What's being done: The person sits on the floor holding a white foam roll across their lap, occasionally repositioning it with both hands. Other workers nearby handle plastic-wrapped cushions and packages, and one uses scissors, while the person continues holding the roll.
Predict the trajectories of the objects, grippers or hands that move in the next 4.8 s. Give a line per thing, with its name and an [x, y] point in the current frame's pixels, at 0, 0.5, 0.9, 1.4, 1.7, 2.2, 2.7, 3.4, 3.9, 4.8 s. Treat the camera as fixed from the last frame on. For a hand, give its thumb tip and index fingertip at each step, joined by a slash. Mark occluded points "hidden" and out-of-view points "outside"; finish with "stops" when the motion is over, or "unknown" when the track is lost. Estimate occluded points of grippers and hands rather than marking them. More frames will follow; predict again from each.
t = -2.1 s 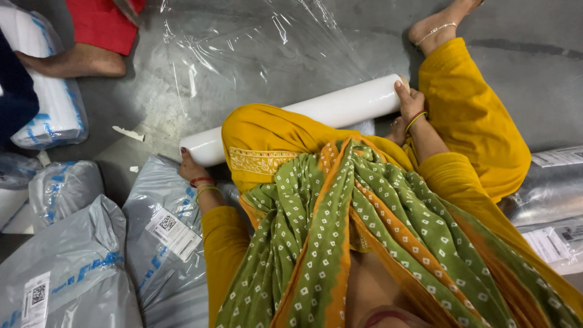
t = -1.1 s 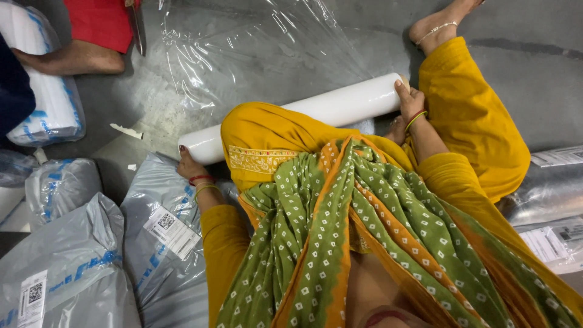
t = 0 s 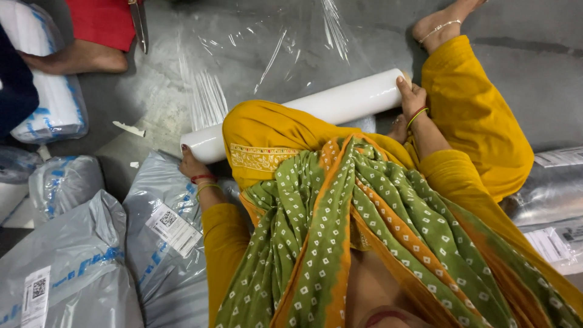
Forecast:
white roll of plastic wrap: [294, 118] [293, 120] [292, 120] [292, 121] [293, 121] [297, 123] [306, 122] [305, 120] [296, 121] [291, 110]
left hand: [182, 144]/[194, 145] [182, 143]/[196, 147] [182, 144]/[195, 145] [182, 145]/[194, 144] [182, 144]/[194, 145] [187, 142]/[201, 147] [195, 141]/[205, 151] [194, 139]/[205, 151] [191, 140]/[200, 147] [179, 138]/[189, 151]

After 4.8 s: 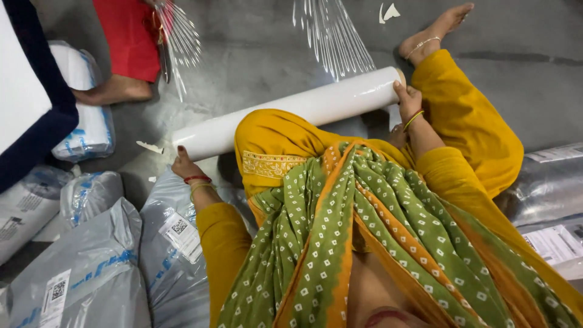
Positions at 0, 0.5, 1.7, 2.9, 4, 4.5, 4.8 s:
white roll of plastic wrap: [288, 115] [280, 109] [284, 121] [290, 128] stops
left hand: [179, 144]/[190, 157] [164, 147]/[177, 142] [179, 151]/[189, 159] [191, 148]/[196, 161] stops

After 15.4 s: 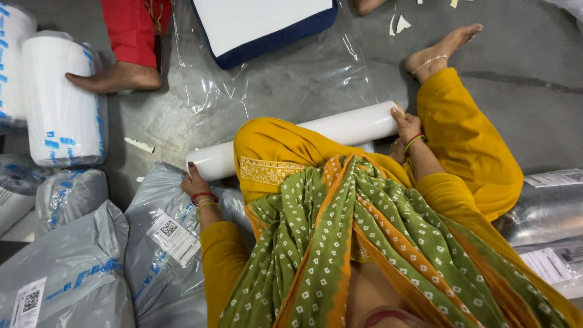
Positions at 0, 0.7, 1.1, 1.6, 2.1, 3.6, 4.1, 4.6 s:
white roll of plastic wrap: [293, 141] [293, 141] [294, 141] [295, 141] [295, 141] [293, 135] [296, 138] [302, 121]
left hand: [190, 161]/[199, 169] [192, 161]/[200, 172] [192, 160]/[200, 174] [192, 160]/[200, 172] [193, 161]/[200, 170] [189, 163]/[194, 162] [214, 166]/[200, 162] [210, 192]/[189, 186]
right hand: [394, 109]/[392, 118] [393, 109]/[392, 118] [394, 108]/[392, 116] [395, 109]/[393, 117] [395, 110]/[393, 118] [395, 105]/[391, 113] [396, 106]/[395, 115] [396, 92]/[396, 96]

